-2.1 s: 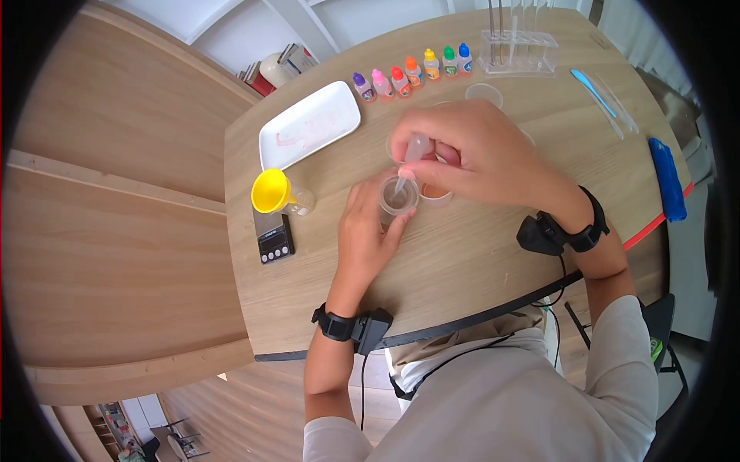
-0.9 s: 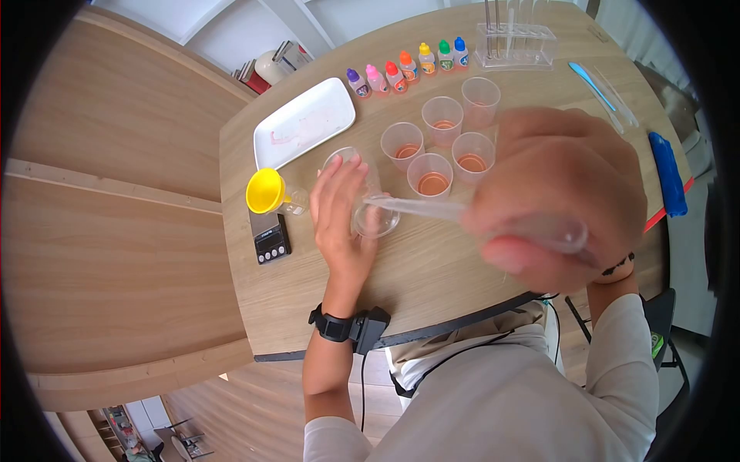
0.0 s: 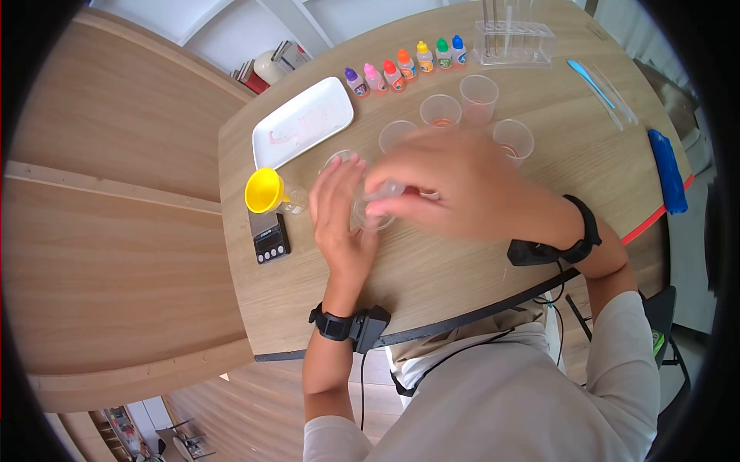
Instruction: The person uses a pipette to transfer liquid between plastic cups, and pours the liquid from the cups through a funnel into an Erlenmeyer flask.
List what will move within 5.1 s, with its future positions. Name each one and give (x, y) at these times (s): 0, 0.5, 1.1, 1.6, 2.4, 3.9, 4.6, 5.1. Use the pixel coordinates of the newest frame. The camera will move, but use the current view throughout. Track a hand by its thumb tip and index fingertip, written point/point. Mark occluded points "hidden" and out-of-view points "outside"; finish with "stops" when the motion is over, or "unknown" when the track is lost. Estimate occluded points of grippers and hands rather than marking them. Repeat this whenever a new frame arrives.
clear plastic pipette: (385, 192) (419, 102) (415, 101) (466, 228) (403, 181) (390, 222) (418, 175) (451, 70)
right hand: (382, 204)/(388, 188) (405, 91)/(424, 91) (394, 114)/(417, 108) (465, 242)/(466, 222) (398, 196)/(408, 179) (391, 231)/(392, 211) (424, 174)/(426, 157) (437, 49)/(462, 56)

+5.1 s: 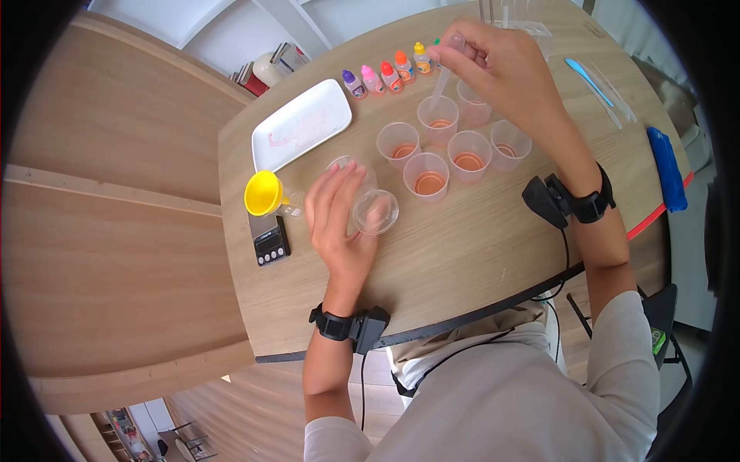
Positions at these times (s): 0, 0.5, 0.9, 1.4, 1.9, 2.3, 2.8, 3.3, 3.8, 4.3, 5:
clear plastic pipette: (446, 72) (440, 75) (429, 218) (461, 158) (489, 101) (470, 100) (460, 144) (425, 219) (423, 220) (385, 202) (387, 202)
clear Erlenmeyer flask: (363, 194) (364, 194) (364, 193) (361, 194) (367, 197) (368, 196) (370, 197) (375, 200) stops
right hand: (433, 51)/(458, 57) (437, 51)/(455, 56) (417, 252)/(421, 214) (377, 221)/(387, 211) (480, 67)/(498, 73) (450, 74)/(482, 78) (441, 138)/(461, 124) (398, 238)/(413, 210) (400, 241)/(417, 211) (382, 212)/(380, 195) (384, 214)/(384, 199)

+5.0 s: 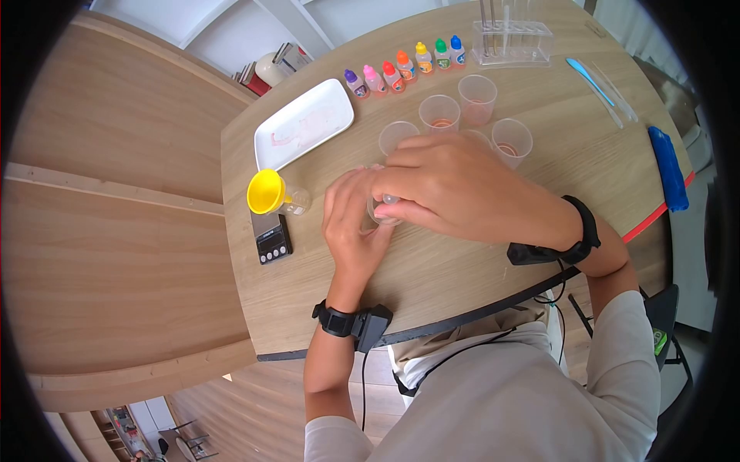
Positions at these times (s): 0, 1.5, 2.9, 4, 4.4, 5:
clear plastic pipette: (390, 200) (440, 119) (426, 127) (440, 106) (439, 109) (464, 55)
clear Erlenmeyer flask: (378, 201) (378, 196) (368, 188) (345, 167) (348, 173) (350, 171)
left hand: (398, 204)/(380, 174) (393, 200)/(375, 170) (389, 191)/(359, 167) (360, 169)/(326, 155) (355, 179)/(326, 165) (360, 188)/(330, 170)
right hand: (386, 212)/(386, 196) (420, 92)/(442, 98) (398, 136)/(428, 128) (421, 114)/(453, 115) (415, 115)/(445, 114) (483, 33)/(480, 36)

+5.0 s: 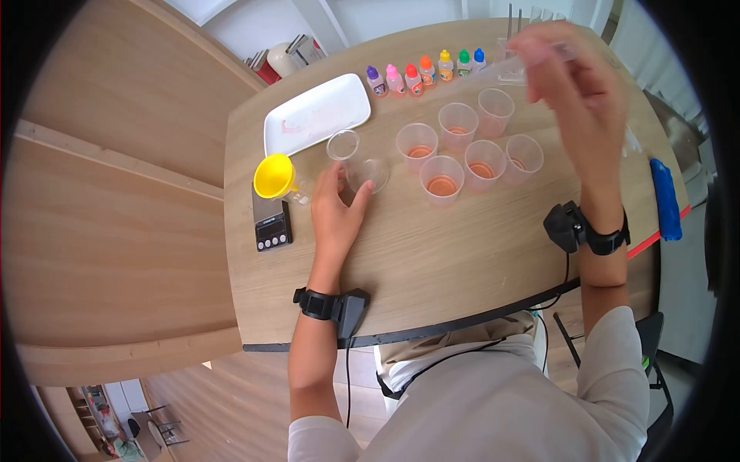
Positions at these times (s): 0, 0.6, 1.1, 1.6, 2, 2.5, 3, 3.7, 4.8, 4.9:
clear plastic pipette: (503, 68) (651, 56) (618, 69) (621, 78) (605, 73) (608, 71) (550, 62) (472, 115) (583, 146) (583, 146)
yellow funnel: (275, 177) (275, 177) (275, 177) (275, 175) (274, 176) (297, 136) (345, 128) (331, 158) (346, 127) (346, 127)
left hand: (369, 184)/(341, 163) (369, 184)/(342, 164) (364, 179)/(338, 164) (298, 175)/(263, 154) (289, 174)/(257, 159) (318, 135)/(272, 111) (373, 143)/(326, 103) (318, 170)/(329, 143) (292, 175)/(303, 172) (299, 176)/(310, 174)

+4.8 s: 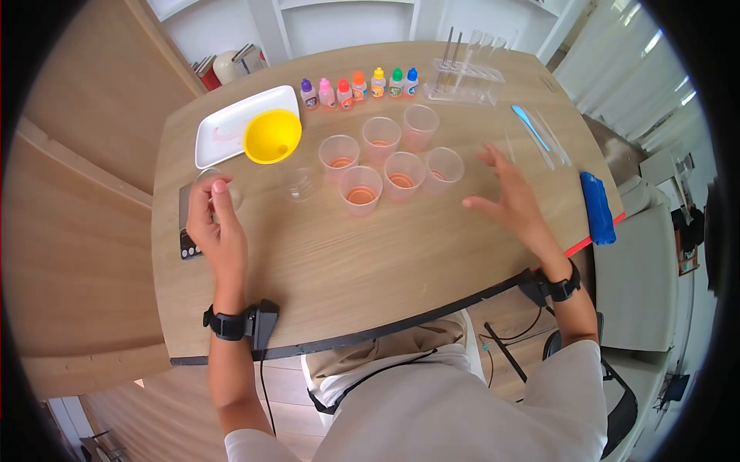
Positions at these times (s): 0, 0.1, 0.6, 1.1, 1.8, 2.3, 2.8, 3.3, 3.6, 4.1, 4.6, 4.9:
translucent plastic cup: (442, 170) (442, 170) (458, 149) (288, 103) (220, 127) (388, 78) (447, 170) (414, 184) (382, 198) stops
translucent plastic cup: (404, 176) (404, 176) (404, 176) (404, 176) (404, 176) (404, 176) (404, 176) (408, 174) (405, 126) (279, 112) (250, 112) (257, 110)
left hand: (217, 182)/(228, 180) (224, 184)/(235, 183) (253, 187)/(261, 181) (260, 190)/(266, 183) (273, 194)/(255, 169) (281, 198)/(260, 169) (282, 199)/(264, 172) (283, 199)/(263, 173) (283, 199)/(264, 171) (284, 202)/(266, 177) stops
right hand: (469, 199)/(483, 147) (443, 197)/(462, 140) (438, 171)/(449, 122) (325, 107)/(290, 72) (282, 105)/(231, 117) (400, 104)/(413, 42) (441, 192)/(465, 126) (404, 193)/(404, 145) (397, 149)/(396, 96) (310, 116)/(268, 91) (291, 103)/(241, 105) (298, 106)/(252, 84)

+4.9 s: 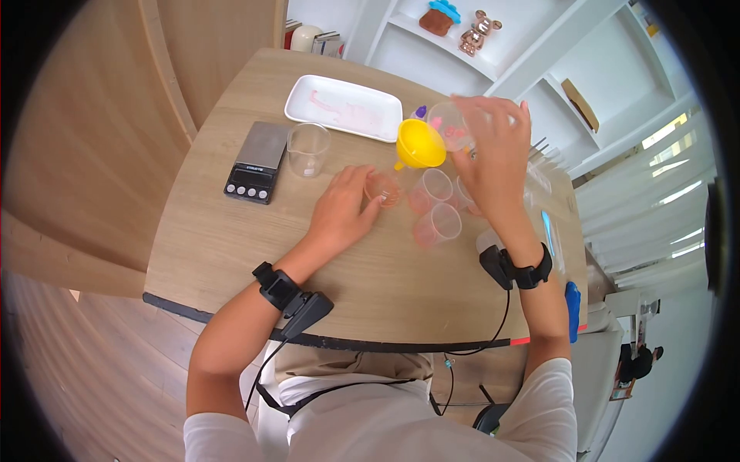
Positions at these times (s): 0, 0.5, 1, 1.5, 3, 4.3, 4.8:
translucent plastic cup: (453, 125) (503, 214) (476, 235) stops
translucent plastic cup: (438, 225) (438, 225) (438, 225) (471, 215) (488, 142) (430, 232) (430, 232)
translucent plastic cup: (495, 195) (495, 195) (495, 195) hidden hidden (495, 196) (509, 171)
right hand: (463, 140)/(458, 103) (494, 229)/(517, 191) (454, 250)/(475, 203) (451, 229)/(477, 194) (470, 164)/(495, 121) (487, 211)/(497, 179) (503, 177)/(516, 151)

